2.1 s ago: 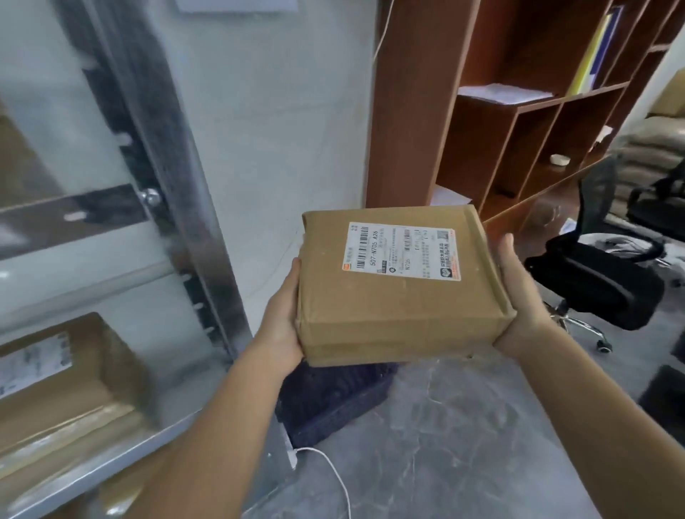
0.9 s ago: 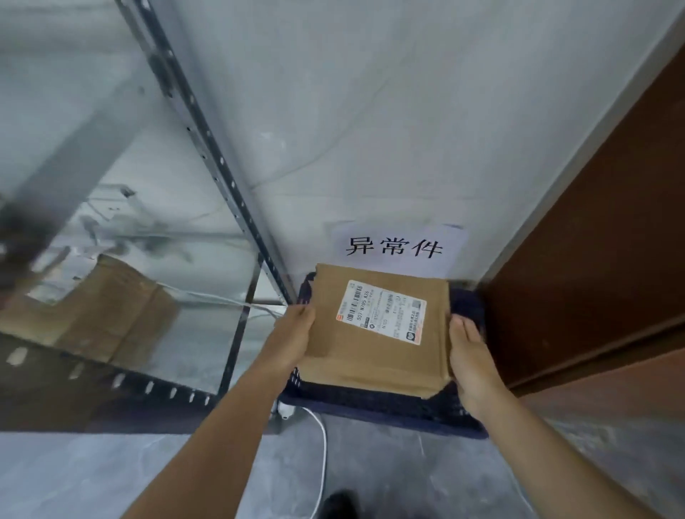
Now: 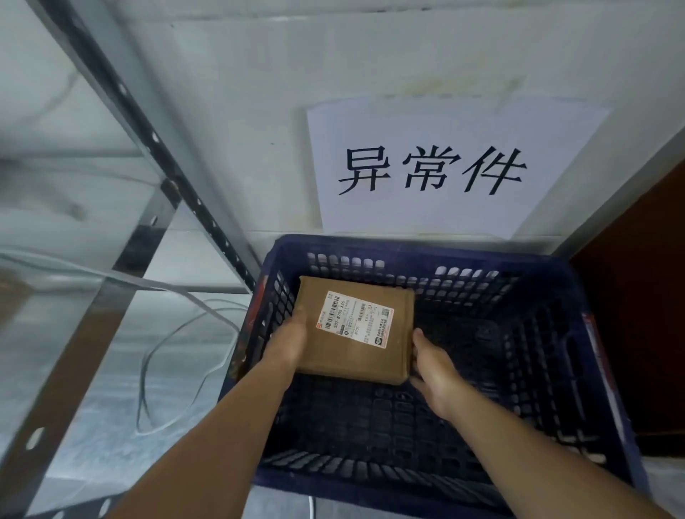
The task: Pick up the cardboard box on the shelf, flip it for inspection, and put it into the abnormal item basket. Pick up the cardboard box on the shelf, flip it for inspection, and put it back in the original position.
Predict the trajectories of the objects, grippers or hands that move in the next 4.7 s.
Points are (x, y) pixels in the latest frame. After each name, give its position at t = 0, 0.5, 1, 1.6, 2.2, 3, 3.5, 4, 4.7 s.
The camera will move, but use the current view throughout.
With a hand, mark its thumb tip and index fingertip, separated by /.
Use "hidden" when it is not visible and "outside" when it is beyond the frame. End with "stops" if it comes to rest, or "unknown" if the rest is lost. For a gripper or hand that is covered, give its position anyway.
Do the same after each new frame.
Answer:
left hand: (301, 296)/(308, 316) (306, 306)/(313, 318) (284, 209)/(299, 255) unknown
right hand: (416, 329)/(397, 337) (408, 325)/(398, 330) (501, 193)/(478, 228) unknown

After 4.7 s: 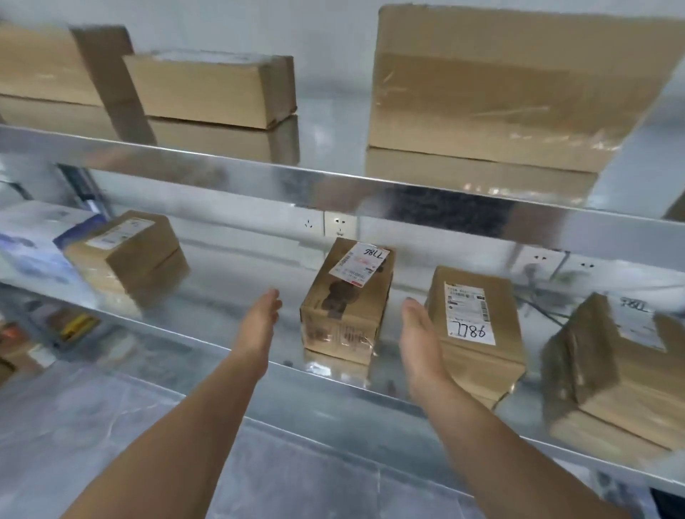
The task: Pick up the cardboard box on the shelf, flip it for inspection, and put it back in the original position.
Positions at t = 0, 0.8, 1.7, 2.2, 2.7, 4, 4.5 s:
left hand: (274, 293)/(280, 296) (323, 285)/(330, 293) (335, 291)/(337, 302) (321, 311)/(325, 294) (324, 241)/(338, 273) (306, 245)/(321, 261) (318, 283)/(338, 291)
right hand: (410, 306)/(397, 305) (378, 293)/(371, 296) (361, 301)/(365, 308) (410, 268)/(392, 279) (399, 253)/(396, 268) (420, 250)/(403, 266) (391, 292)/(392, 283)

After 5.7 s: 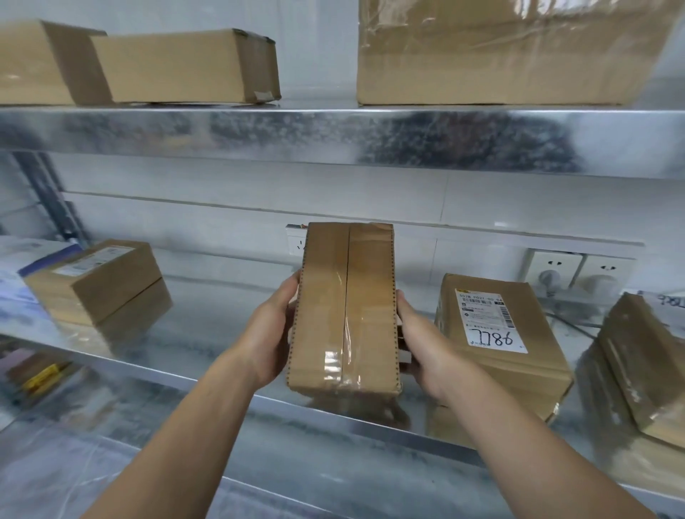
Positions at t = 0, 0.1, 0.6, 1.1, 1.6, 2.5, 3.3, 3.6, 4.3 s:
cardboard box with black corn print: (346, 308) (349, 304) (353, 314) (346, 293) (354, 327) (352, 341) (354, 296) (358, 309) (358, 321)
left hand: (306, 271)/(330, 286) (295, 265)/(315, 270) (310, 276)/(330, 279) (295, 265)/(322, 262) (307, 297)/(304, 313) (333, 315)/(331, 329) (326, 309)/(325, 287) (298, 247)/(326, 283) (322, 254)/(336, 286)
right hand: (392, 282)/(373, 305) (393, 279)/(376, 288) (398, 269)/(384, 278) (403, 279)/(400, 274) (387, 300)/(387, 312) (367, 316)/(364, 326) (400, 270)/(387, 280) (428, 235)/(412, 255) (387, 269)/(383, 296)

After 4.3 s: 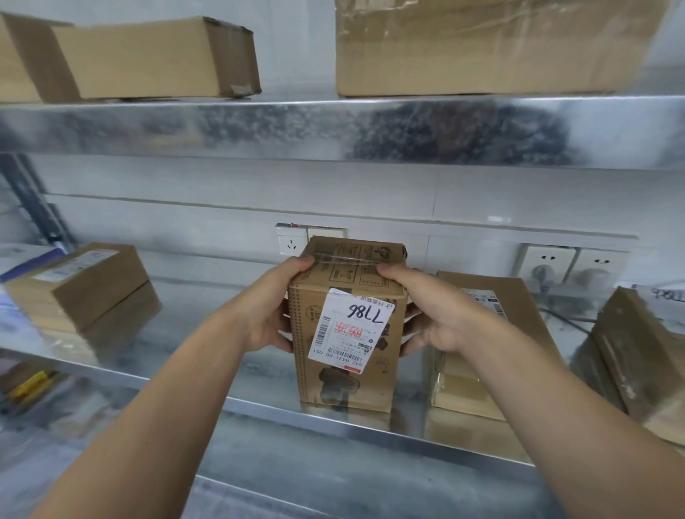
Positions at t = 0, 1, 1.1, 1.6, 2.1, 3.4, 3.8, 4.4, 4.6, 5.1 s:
cardboard box with black corn print: (347, 323) (326, 343) (327, 345) (328, 328) (336, 335) (317, 318) (303, 310) (342, 333) (342, 334) (335, 315)
left hand: (308, 255)/(324, 287) (281, 297)/(275, 313) (284, 299)/(274, 312) (266, 287)/(268, 293) (281, 311)/(281, 315) (283, 266)/(280, 243) (239, 257)/(248, 239) (290, 291)/(296, 307) (295, 304)/(295, 307) (269, 287)/(272, 289)
right hand: (375, 270)/(372, 297) (366, 307)/(365, 322) (367, 312)/(366, 326) (400, 275)/(397, 286) (379, 312)/(405, 288) (347, 278)/(357, 293) (376, 317)/(371, 333) (392, 298)/(409, 306) (389, 301)/(403, 307) (413, 297)/(407, 297)

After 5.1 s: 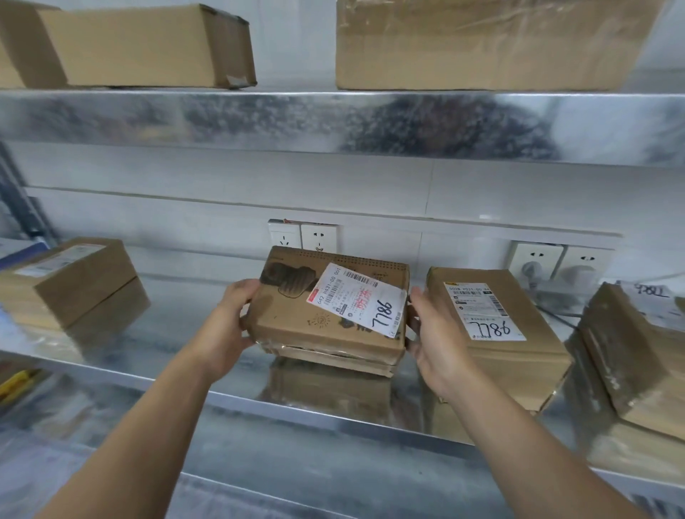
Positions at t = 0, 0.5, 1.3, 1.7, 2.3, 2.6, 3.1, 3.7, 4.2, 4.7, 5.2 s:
cardboard box with black corn print: (330, 310) (322, 325) (323, 311) (318, 305) stops
plain taped cardboard box with 7786 label: (497, 334) (497, 334) (497, 334) (497, 334) (494, 341) (504, 320) (500, 306) (506, 312) (502, 320) (511, 293) (504, 305)
left hand: (263, 282)/(266, 284) (258, 305)/(236, 287) (294, 292)/(287, 299) (417, 287)/(417, 267) (450, 302)/(476, 323) (450, 287)/(471, 295) (433, 286)/(444, 289) (433, 283)/(443, 284) (428, 283)/(439, 289) (431, 281)/(448, 278) (433, 260)/(458, 275)
right hand: (408, 292)/(401, 292) (385, 288)/(379, 273) (380, 279)/(374, 266) (554, 286)/(541, 280) (543, 313)/(515, 327) (561, 303)/(532, 309) (577, 302)/(548, 303) (557, 294)/(528, 290) (559, 293)/(526, 289) (584, 279)/(548, 274) (584, 274)/(550, 278)

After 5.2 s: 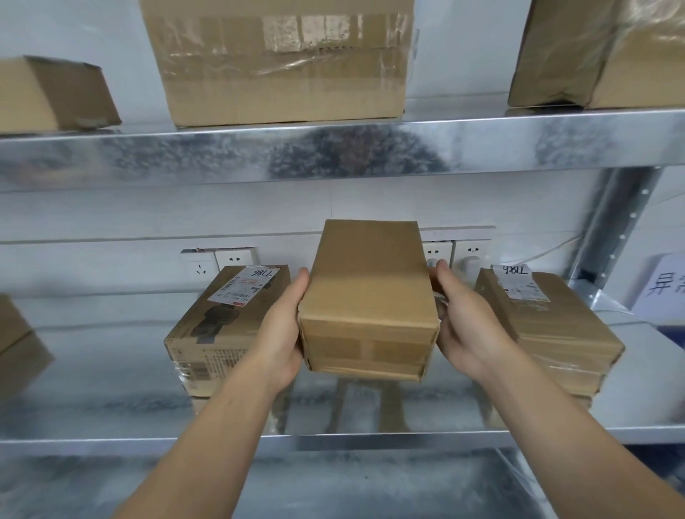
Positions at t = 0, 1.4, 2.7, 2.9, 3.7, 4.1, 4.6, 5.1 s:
plain taped cardboard box with 7786 label: (369, 300) (373, 322) (370, 330) (369, 318) (364, 316) (368, 319) (384, 322) (388, 331)
left hand: (308, 269)/(336, 279) (320, 261)/(366, 290) (326, 282)/(330, 271) (322, 277)/(333, 259) (309, 269)/(326, 263) (316, 289)/(328, 290) (333, 291)/(339, 270) (337, 307)/(336, 285)
right hand: (433, 264)/(411, 271) (404, 311)/(374, 329) (402, 294)/(391, 294) (402, 280)/(392, 265) (417, 274)/(401, 278) (413, 277)/(395, 276) (430, 286)/(416, 289) (438, 314)/(413, 319)

